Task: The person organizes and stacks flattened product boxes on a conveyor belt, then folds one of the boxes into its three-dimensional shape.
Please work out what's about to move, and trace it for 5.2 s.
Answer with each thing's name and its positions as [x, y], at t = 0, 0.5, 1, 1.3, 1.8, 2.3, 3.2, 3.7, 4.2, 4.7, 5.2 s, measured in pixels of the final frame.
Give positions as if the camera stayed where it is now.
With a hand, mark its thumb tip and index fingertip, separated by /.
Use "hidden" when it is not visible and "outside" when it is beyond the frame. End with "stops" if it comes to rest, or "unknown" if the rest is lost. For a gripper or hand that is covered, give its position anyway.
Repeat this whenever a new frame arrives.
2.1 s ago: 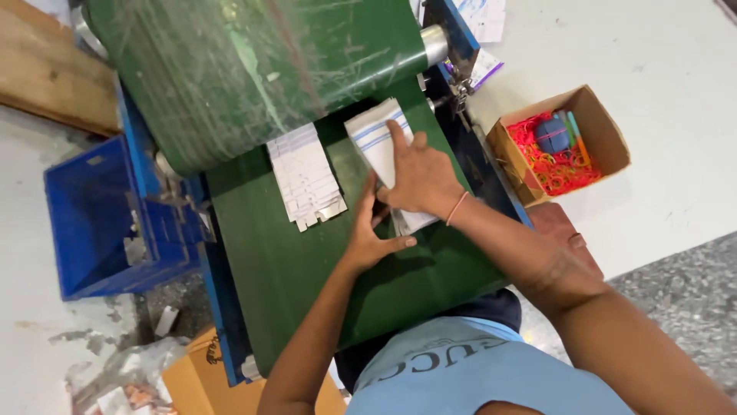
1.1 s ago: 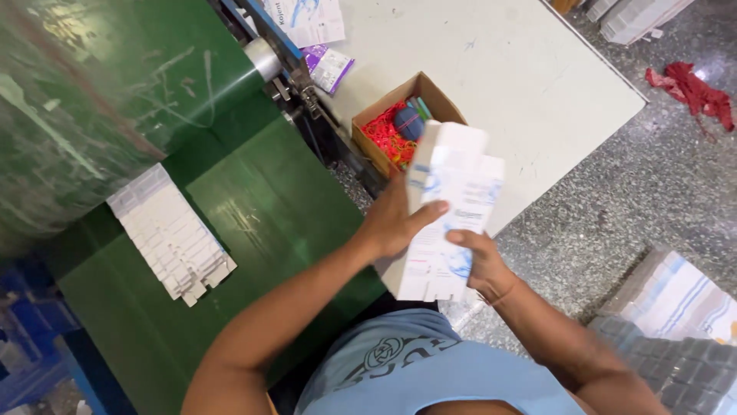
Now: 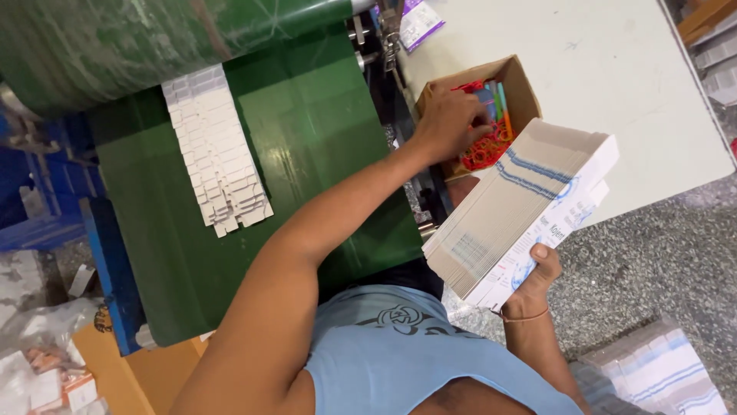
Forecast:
stack of flattened white-and-blue cartons: [524, 213] [406, 197] [309, 227] [296, 248] [216, 273] [284, 140] [618, 133] [566, 145] [499, 183] stops
stack of flattened white-and-blue cartons: [217, 150] [217, 150] [217, 150] [217, 150] [217, 150] [217, 150] [217, 150] [217, 150] [231, 198] [222, 126] [206, 126]
thin red rubber band: hidden hidden hidden [225, 186] [268, 142] [337, 70] hidden hidden hidden hidden hidden
left hand: [486, 131]/[480, 129] [385, 193]/[384, 176] [303, 198]/[313, 195] [241, 189]/[245, 188] [240, 225]/[251, 175] [302, 213]/[265, 193] [388, 264]/[391, 260] [324, 258]/[325, 250] [231, 288]/[199, 259] [184, 131]/[183, 114] [176, 142]/[140, 113]
right hand: [536, 248]/[517, 208] [437, 230]/[418, 181] [376, 235]/[331, 202] [371, 258]/[324, 209] [327, 255]/[305, 175] [350, 136]/[327, 110] [585, 148]/[680, 120] [531, 133]/[599, 111] [269, 268]/[275, 229] [198, 112]/[222, 75] [194, 128]/[198, 81]

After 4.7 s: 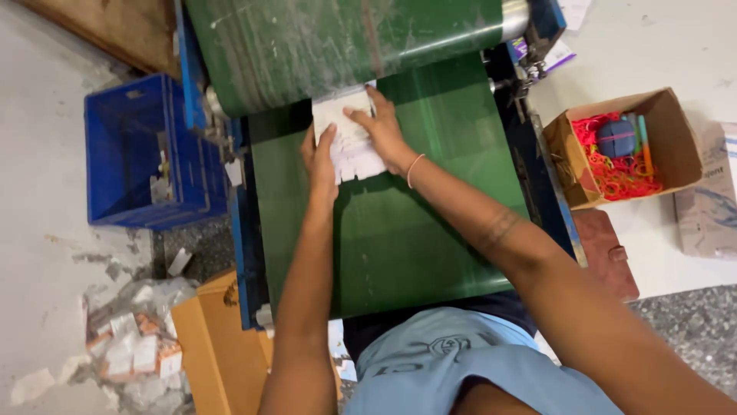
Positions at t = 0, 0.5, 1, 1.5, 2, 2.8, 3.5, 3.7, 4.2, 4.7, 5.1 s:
stack of flattened white-and-blue cartons: [349, 136] [336, 135] [322, 146] [310, 163] [340, 153] [309, 152] [302, 162] [316, 163] [330, 167] [334, 177] [334, 184]
left hand: [332, 134]/[329, 121] [327, 142]/[300, 115] [328, 149]/[300, 123] [320, 161]/[298, 138] [335, 169]/[310, 145] [331, 175]/[298, 149] [324, 192]/[294, 161] [311, 193]/[301, 164] [328, 186]/[319, 175] [335, 197]/[325, 184] [338, 206]/[327, 193]
right hand: [349, 117]/[369, 89] [344, 131]/[357, 91] [344, 140]/[353, 103] [343, 156]/[352, 119] [350, 158]/[363, 120] [348, 165]/[354, 125] [343, 180]/[351, 140] [349, 184]/[357, 143] [359, 193]/[365, 150] [364, 205]/[371, 162] [367, 214]/[375, 172]

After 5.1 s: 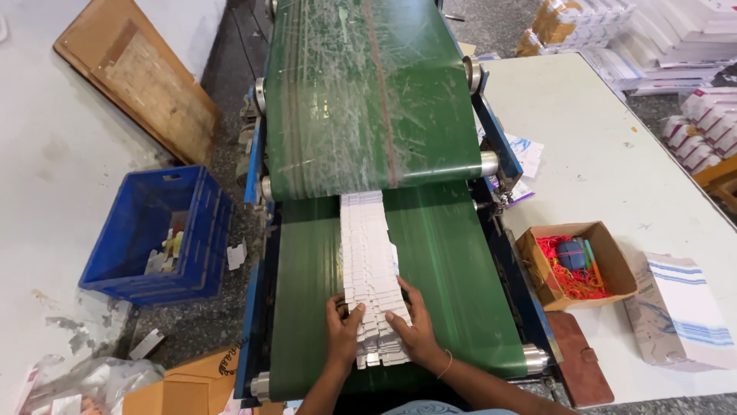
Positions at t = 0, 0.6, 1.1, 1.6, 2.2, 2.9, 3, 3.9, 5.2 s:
stack of flattened white-and-blue cartons: [373, 280] [374, 287] [364, 249] [407, 297] [435, 235] [429, 237] [434, 235] [439, 245] [444, 228]
left hand: [360, 306]/[349, 295] [362, 319]/[348, 304] [356, 247]/[338, 226] [393, 348]/[392, 287] [433, 297]/[420, 224] [438, 294]/[416, 220] [442, 298]/[414, 225] [343, 225]/[343, 228] [439, 289]/[426, 224]
right hand: [388, 315]/[397, 280] [392, 327]/[411, 284] [365, 235]/[378, 194] [409, 329]/[435, 271] [437, 290]/[444, 226] [430, 275]/[441, 215] [421, 259]/[447, 199] [435, 255]/[468, 206] [449, 280]/[449, 225]

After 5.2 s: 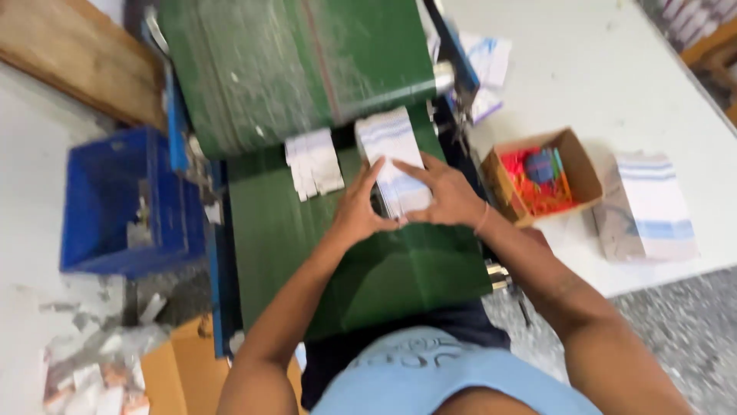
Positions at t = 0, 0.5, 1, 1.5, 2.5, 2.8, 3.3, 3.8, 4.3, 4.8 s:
stack of flattened white-and-blue cartons: [394, 164] [385, 174] [400, 179] [399, 178] [401, 159] [434, 247] [579, 259] [562, 260] [555, 257] [551, 260]
left hand: [399, 231]/[375, 162] [341, 211]/[332, 197] [301, 183]/[303, 184] [362, 250]/[346, 228] [401, 202]/[373, 165] [430, 249]/[424, 225] [518, 176]/[514, 172] [503, 173]/[500, 174] [503, 165]/[504, 163] [501, 169]/[495, 167]
right hand: [404, 224]/[397, 162] [373, 187]/[406, 126] [390, 189]/[427, 131] [385, 199]/[424, 136] [400, 178]/[429, 115] [447, 261]/[443, 217] [577, 287]/[562, 256] [565, 285]/[551, 257] [558, 280]/[544, 254] [556, 282]/[543, 258]

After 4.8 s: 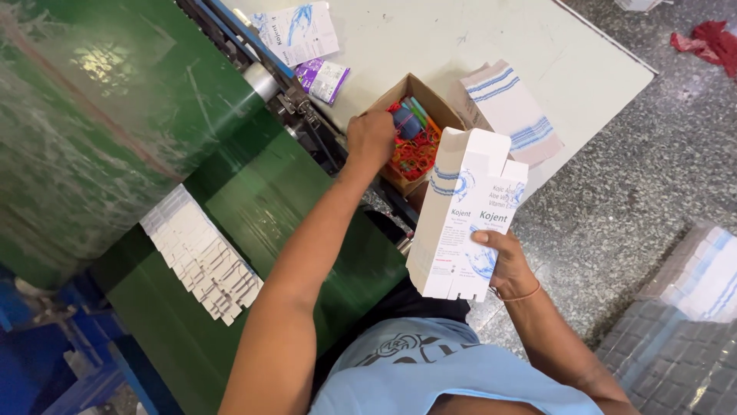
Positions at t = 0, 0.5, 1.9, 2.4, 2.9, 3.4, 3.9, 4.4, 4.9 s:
stack of flattened white-and-blue cartons: [511, 113] [511, 113] [511, 113] [511, 113] [511, 113] [491, 117] [555, 67] [518, 83] [518, 83]
stack of flattened white-and-blue cartons: [468, 214] [467, 212] [348, 259] [378, 175] [520, 112] [542, 99] [617, 45] [556, 68] hidden
stack of flattened white-and-blue cartons: [199, 254] [199, 254] [199, 254] [199, 254] [199, 254] [199, 254] [199, 254] [199, 254] [163, 255]
left hand: [393, 133]/[388, 133] [406, 129]/[402, 129] [311, 234]/[327, 178] [365, 238]/[336, 237] [392, 250]/[395, 237] [516, 182]/[479, 116] [557, 135]/[552, 74] [414, 255]/[406, 219] [214, 356]/[171, 337]
right hand: [478, 238]/[461, 213] [479, 235]/[458, 206] [406, 266]/[385, 187] [408, 178]/[386, 163] [502, 131]/[551, 88] [512, 111]/[567, 77] [569, 88]/[615, 48] [414, 194]/[420, 173] [227, 325]/[207, 266]

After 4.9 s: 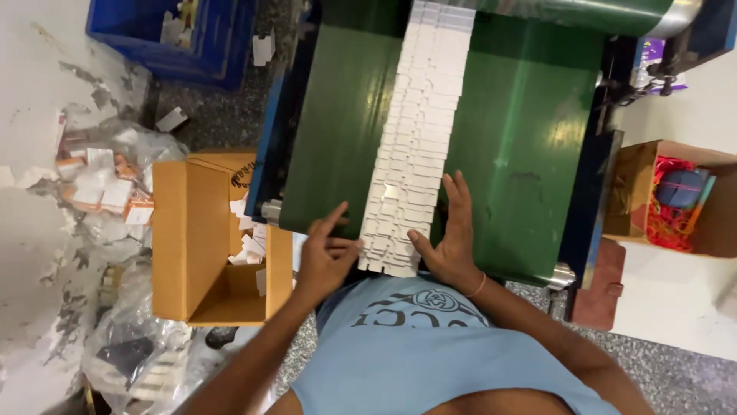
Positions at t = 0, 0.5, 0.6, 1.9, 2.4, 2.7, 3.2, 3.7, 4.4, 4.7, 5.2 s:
stack of flattened white-and-blue cartons: [417, 144] [388, 145] [383, 149] [379, 158] [381, 161] [381, 163] [380, 146] [412, 204] [460, 143] [460, 137] [446, 143]
left hand: [364, 242]/[346, 203] [375, 129]/[363, 105] [374, 142]/[353, 113] [372, 170]/[347, 132] [374, 177]/[349, 138] [375, 184]/[348, 143] [366, 137]/[350, 119] [408, 243]/[408, 177] [453, 204]/[450, 118] [449, 204]/[450, 118] [451, 210]/[428, 141]
right hand: [410, 230]/[447, 178] [377, 134]/[391, 96] [376, 143]/[388, 104] [371, 160]/[387, 124] [372, 167]/[389, 130] [374, 172]/[389, 135] [376, 130]/[385, 94] [413, 239]/[454, 172] [456, 198]/[474, 132] [448, 199]/[463, 132] [419, 147]/[478, 90]

